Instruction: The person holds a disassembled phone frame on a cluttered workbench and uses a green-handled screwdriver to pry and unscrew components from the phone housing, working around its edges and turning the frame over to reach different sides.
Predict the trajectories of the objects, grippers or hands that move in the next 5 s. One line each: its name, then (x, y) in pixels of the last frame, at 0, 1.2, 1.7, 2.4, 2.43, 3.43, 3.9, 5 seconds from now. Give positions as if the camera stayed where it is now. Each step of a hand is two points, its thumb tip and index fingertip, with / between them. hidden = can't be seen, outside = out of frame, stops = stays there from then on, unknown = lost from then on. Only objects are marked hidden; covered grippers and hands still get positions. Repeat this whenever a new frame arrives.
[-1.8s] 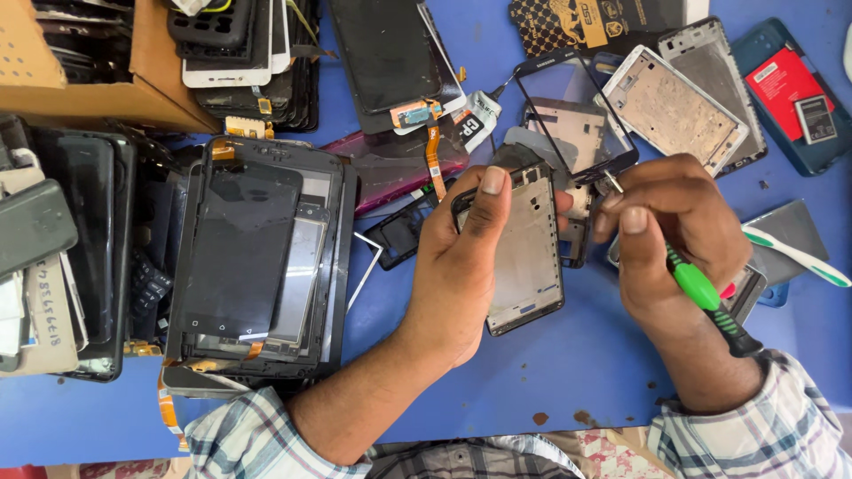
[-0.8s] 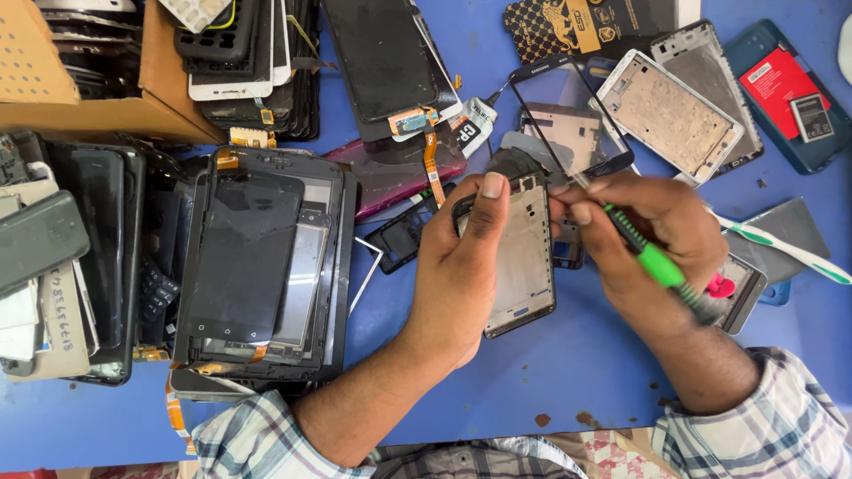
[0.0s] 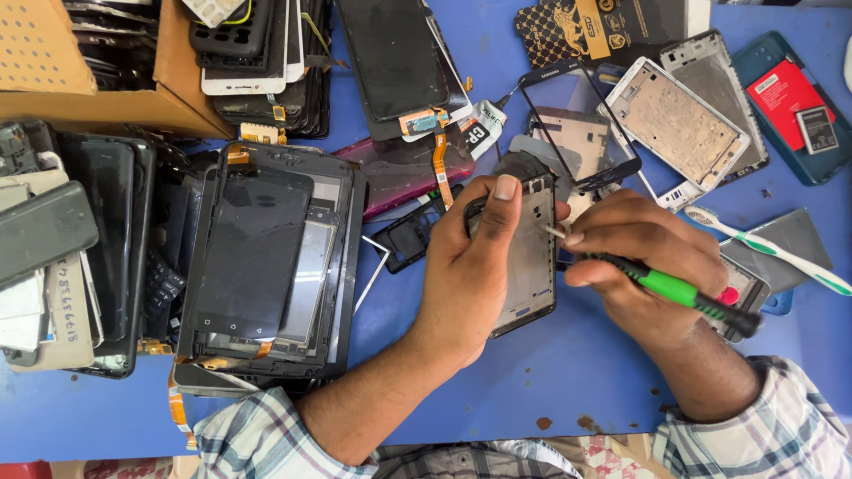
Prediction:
left hand: (505, 183)/(540, 207) (506, 184)/(527, 219) (500, 182)/(521, 219) (505, 182)/(533, 215) (504, 182)/(532, 215) (501, 184)/(540, 206) (497, 183)/(530, 212) (501, 179)/(524, 218)
right hand: (564, 281)/(583, 234) (566, 270)/(585, 221) (555, 276)/(578, 234) (565, 267)/(586, 220) (563, 268)/(585, 220) (560, 265)/(575, 225) (552, 269)/(571, 231) (578, 271)/(576, 229)

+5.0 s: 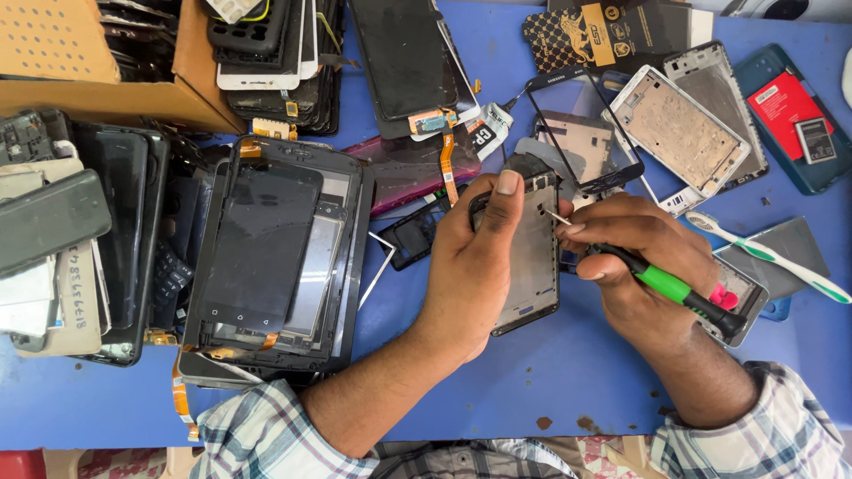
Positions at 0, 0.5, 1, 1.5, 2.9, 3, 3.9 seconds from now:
green and black screwdriver: (647, 274) (647, 276) (649, 271) (648, 274) (688, 249) (692, 251) (643, 259)
left hand: (508, 177)/(529, 217) (506, 184)/(523, 225) (506, 178)/(522, 222) (510, 177)/(530, 219) (522, 184)/(551, 210) (516, 186)/(544, 210) (564, 214)/(560, 176)
right hand: (582, 268)/(580, 228) (570, 267)/(577, 234) (577, 254)/(582, 240) (582, 266)/(579, 233) (683, 225)/(611, 242) (676, 221)/(615, 238) (584, 237)/(592, 218)

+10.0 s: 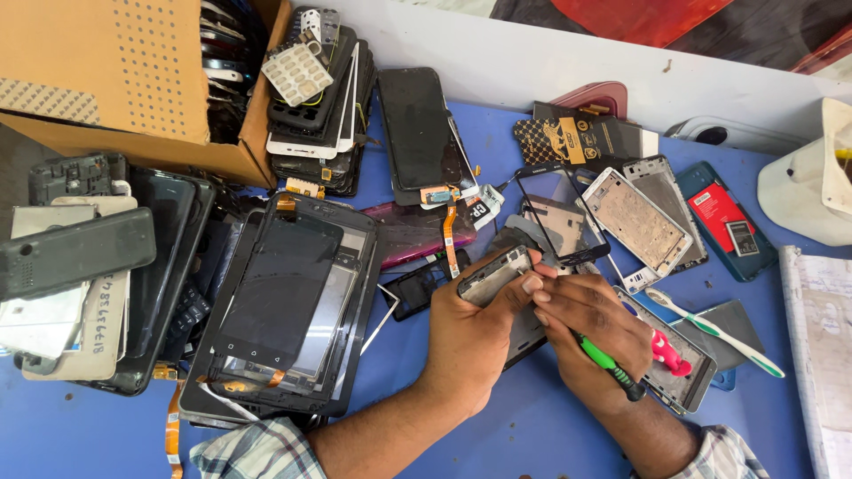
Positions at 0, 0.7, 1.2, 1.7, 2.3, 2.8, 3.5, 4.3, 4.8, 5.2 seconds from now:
green and black screwdriver: (587, 346) (599, 352) (599, 352) (598, 356) (599, 354) (608, 344) (599, 340) (600, 349) (605, 343) (607, 345)
left hand: (534, 276)/(540, 261) (543, 284)/(550, 264) (545, 286)/(550, 263) (544, 284)/(552, 271) (543, 285)/(552, 267) (537, 271)/(551, 258) (510, 255)/(544, 258) (541, 288)/(548, 262) stops
right hand: (538, 310)/(546, 296) (544, 312)/(555, 302) (547, 314)/(558, 304) (545, 316)/(557, 304) (545, 313)/(557, 304) (559, 307)/(569, 295) (538, 305)/(563, 297) stops

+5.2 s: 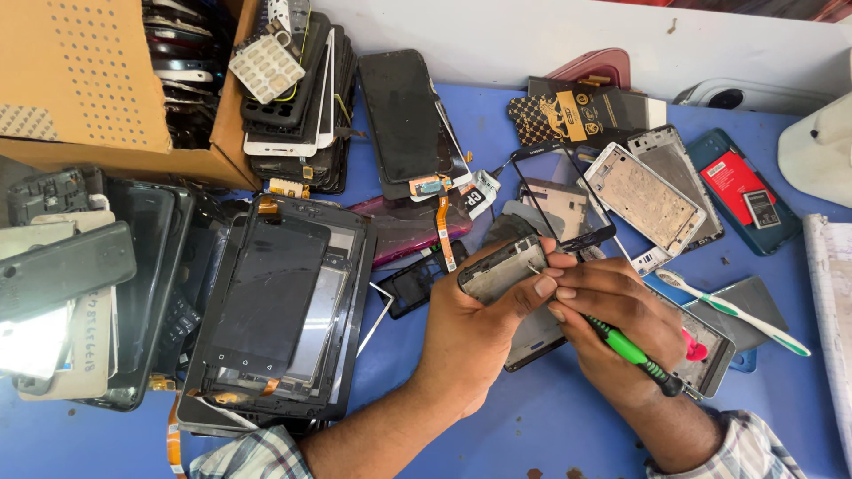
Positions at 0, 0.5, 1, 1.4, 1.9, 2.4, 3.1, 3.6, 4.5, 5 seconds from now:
left hand: (546, 279)/(548, 248) (545, 283)/(551, 262) (547, 283)/(552, 255) (543, 283)/(550, 259) (548, 279)/(550, 254) (539, 279)/(544, 257) (542, 278)/(546, 251) (494, 244)/(550, 251) (477, 241)/(504, 297) (478, 242)/(481, 306)
right hand: (542, 298)/(569, 291) (542, 304)/(570, 298) (548, 305)/(573, 299) (541, 303)/(568, 298) (542, 306)/(567, 295) (537, 303)/(562, 294) (537, 300)/(563, 292) (561, 299)/(583, 288) (550, 294)/(568, 290) (562, 300)/(578, 290)

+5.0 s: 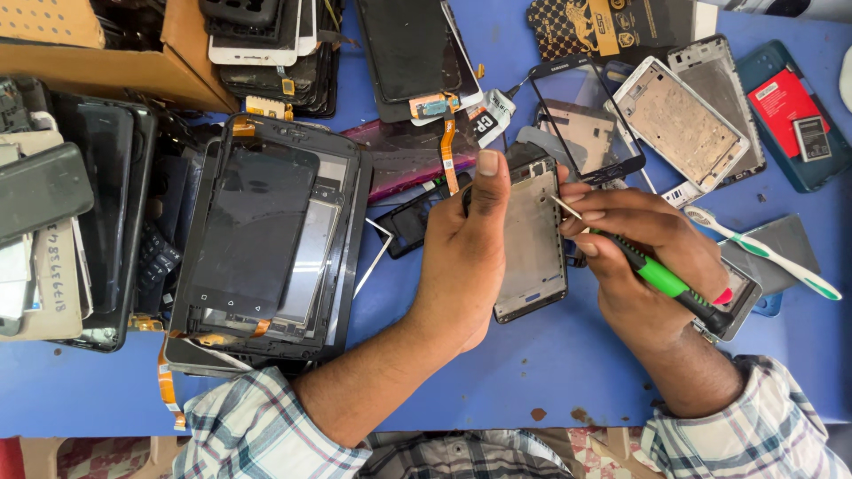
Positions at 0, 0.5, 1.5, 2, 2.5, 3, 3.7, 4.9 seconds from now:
black phone frame with silver metal plate: (520, 241) (519, 243) (521, 243) (517, 242) (515, 245) (516, 244) (529, 254) (545, 281)
green and black screwdriver: (647, 267) (639, 268) (641, 266) (638, 265) (633, 259) (639, 260) (655, 262) (716, 238)
left hand: (488, 160)/(489, 235) (492, 164)/(508, 233) (502, 173)/(512, 237) (492, 164)/(499, 240) (487, 161)/(502, 235) (485, 158)/(494, 230) (489, 161)/(519, 229) (508, 179)/(584, 213)
right hand: (582, 226)/(601, 215) (564, 220)/(585, 217) (570, 218)/(590, 214) (569, 216)/(588, 216) (567, 216)/(583, 219) (572, 213)/(586, 222) (606, 239)/(605, 217) (733, 192)/(651, 189)

